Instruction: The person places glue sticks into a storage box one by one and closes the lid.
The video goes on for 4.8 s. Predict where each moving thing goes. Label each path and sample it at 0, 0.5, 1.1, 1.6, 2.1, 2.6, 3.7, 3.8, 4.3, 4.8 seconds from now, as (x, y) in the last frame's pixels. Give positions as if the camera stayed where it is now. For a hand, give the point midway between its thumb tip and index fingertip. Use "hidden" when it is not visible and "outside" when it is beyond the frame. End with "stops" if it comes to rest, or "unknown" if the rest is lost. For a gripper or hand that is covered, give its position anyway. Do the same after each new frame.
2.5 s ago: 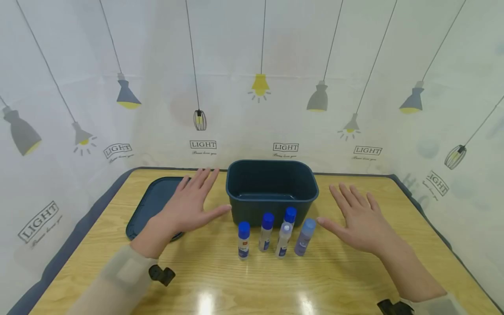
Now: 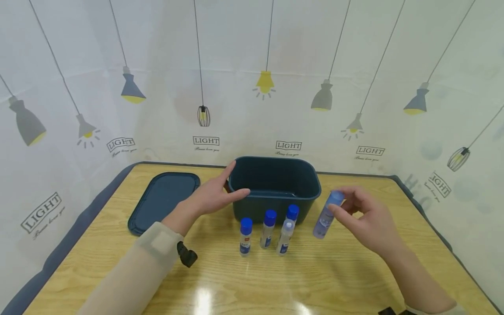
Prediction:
glue stick with light blue cap: (328, 215) (326, 181) (296, 169) (280, 174) (265, 176) (258, 180) stops
right hand: (327, 200) (329, 169) (299, 156) (281, 161) (266, 165) (259, 169) (260, 164) (263, 162) (287, 175) (300, 200)

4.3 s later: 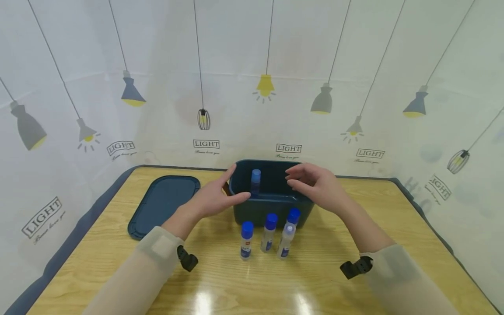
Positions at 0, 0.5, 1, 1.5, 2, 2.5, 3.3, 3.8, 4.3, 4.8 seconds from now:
glue stick with clear cap: (286, 242) (286, 242) (286, 242) (286, 242) (285, 243) (288, 249) (298, 227) (300, 188) (290, 173) (282, 177)
right hand: (287, 178) (300, 203) (298, 220) (288, 229) (286, 232) (288, 232) (301, 211) (306, 174) (294, 157) (283, 162)

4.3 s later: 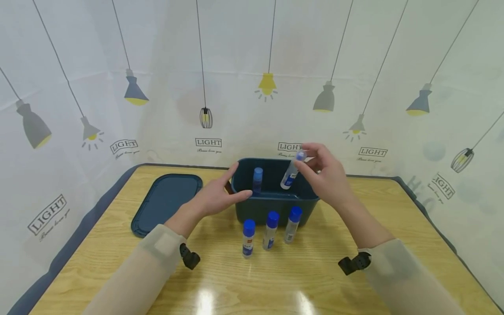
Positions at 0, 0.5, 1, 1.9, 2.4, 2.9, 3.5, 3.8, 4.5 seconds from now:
glue stick with clear cap: (292, 171) (284, 176) (276, 180) stops
right hand: (296, 156) (285, 161) (276, 166) (273, 172) (275, 170) (281, 171) (287, 186) (292, 195) (300, 210)

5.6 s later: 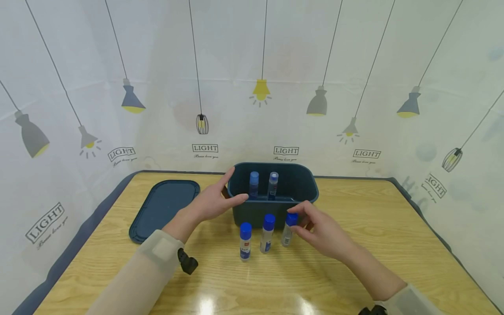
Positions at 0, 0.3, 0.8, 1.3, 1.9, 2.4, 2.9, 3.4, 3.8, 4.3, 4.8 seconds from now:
glue stick with dark blue cap: (288, 230) (290, 231) (296, 220) (300, 194) (303, 176) (291, 178) (287, 182) stops
right hand: (290, 219) (291, 219) (297, 205) (304, 179) (307, 163) (290, 164) (287, 171) (288, 175) (288, 173) (289, 171) (291, 169)

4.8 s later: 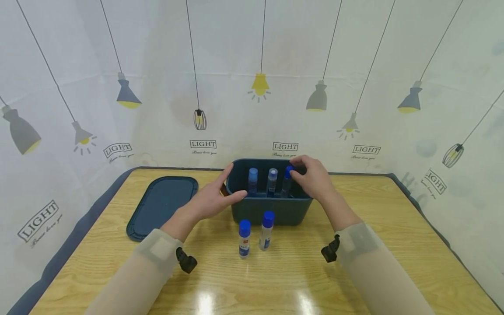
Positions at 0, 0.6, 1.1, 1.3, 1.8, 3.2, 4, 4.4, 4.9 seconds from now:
glue stick with dark blue cap: (267, 231) (267, 231) (267, 231) (267, 231) (267, 231) (270, 221) (287, 173) (283, 178) (263, 185)
right hand: (290, 166) (294, 164) (292, 195) (290, 201) (266, 216) (270, 206) (292, 161) (284, 166) (262, 177)

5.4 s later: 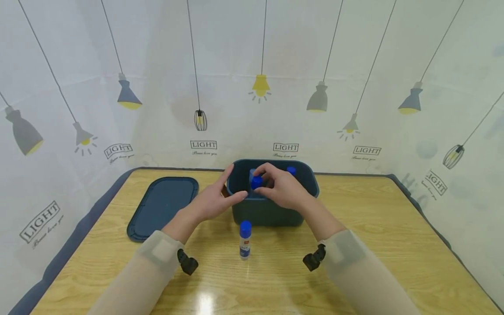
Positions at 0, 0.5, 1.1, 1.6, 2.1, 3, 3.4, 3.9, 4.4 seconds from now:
right hand: (255, 182) (256, 185) (256, 184) (255, 184) (258, 174) (256, 205) (245, 225) (244, 228) (252, 221)

